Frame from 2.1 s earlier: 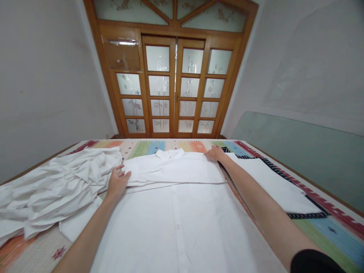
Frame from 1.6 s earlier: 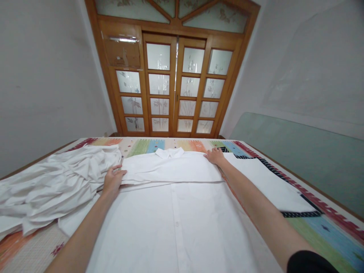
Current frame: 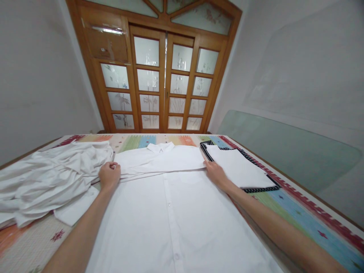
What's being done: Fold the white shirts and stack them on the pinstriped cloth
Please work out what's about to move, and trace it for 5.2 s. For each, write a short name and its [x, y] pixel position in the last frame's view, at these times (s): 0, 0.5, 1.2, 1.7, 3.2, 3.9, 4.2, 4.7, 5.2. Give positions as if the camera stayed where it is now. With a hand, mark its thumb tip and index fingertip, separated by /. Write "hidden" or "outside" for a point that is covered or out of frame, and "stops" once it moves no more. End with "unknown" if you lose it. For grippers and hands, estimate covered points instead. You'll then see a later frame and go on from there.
left hand: [117, 166]/[117, 166] [117, 167]/[118, 166] [133, 169]/[134, 166] [134, 170]/[132, 163] unknown
right hand: [210, 168]/[205, 167] [206, 167]/[203, 168] [189, 158]/[192, 153] [190, 160]/[198, 155] [190, 158]/[195, 154] [187, 154]/[195, 150] [187, 153]/[195, 149] [186, 153]/[190, 149] [186, 153]/[189, 149]

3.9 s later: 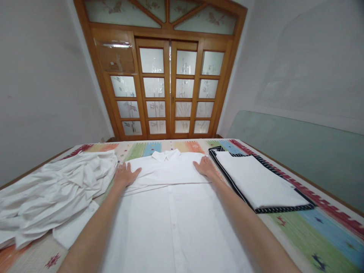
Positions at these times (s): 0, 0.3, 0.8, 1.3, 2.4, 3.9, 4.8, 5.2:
white button-up collared shirt: [173, 214] [173, 214] [173, 214] [173, 215] [172, 218] [175, 235] stops
left hand: [139, 168]/[127, 164] [139, 168]/[128, 164] [138, 169]/[129, 164] [137, 169]/[129, 164] [134, 169]/[132, 169] [130, 215]/[131, 196] [144, 234]/[147, 208] outside/[167, 225]
right hand: [194, 162]/[204, 157] [195, 161]/[204, 156] [193, 161]/[197, 156] [193, 161]/[197, 156] [198, 173]/[203, 165] [214, 215]/[207, 192] [199, 222]/[190, 198] [177, 234]/[173, 201]

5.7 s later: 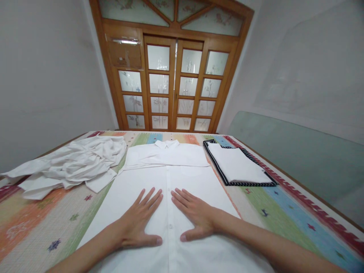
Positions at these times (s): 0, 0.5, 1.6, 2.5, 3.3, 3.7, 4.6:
left hand: [159, 241]/[165, 197] [171, 189]/[170, 174] [131, 249]/[138, 217] outside/[116, 235] outside/[175, 225] outside/[171, 230] [126, 184]/[121, 177]
right hand: [183, 245]/[171, 199] outside/[172, 253] [180, 224]/[173, 197] [224, 241]/[224, 210] [171, 243]/[166, 206] outside/[169, 235] [209, 197]/[211, 182]

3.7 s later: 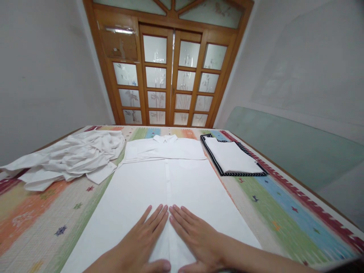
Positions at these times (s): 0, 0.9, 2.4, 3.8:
white button-up collared shirt: [168, 187] [168, 187] [168, 187] [170, 195]
left hand: [163, 263]/[170, 214] [126, 175]/[120, 170] unknown
right hand: outside/[169, 218] [205, 186]/[207, 173] [214, 177]/[209, 171] [216, 172]/[218, 176]

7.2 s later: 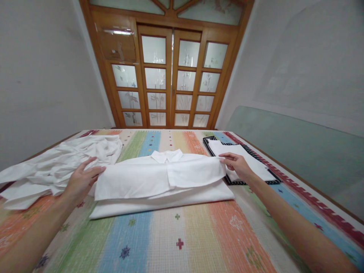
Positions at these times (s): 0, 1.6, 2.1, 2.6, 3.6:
right hand: [220, 160]/[219, 158] [232, 186]/[233, 181] [233, 193]/[233, 188] [230, 198]/[231, 196] [224, 179]/[217, 167]

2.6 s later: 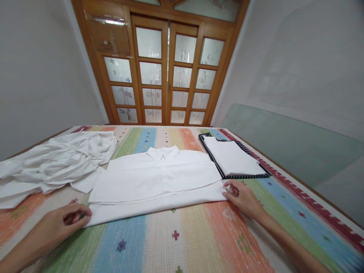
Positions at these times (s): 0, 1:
left hand: [91, 215]/[88, 217] [102, 190]/[107, 180]
right hand: [224, 191]/[224, 189] [218, 174]/[212, 162]

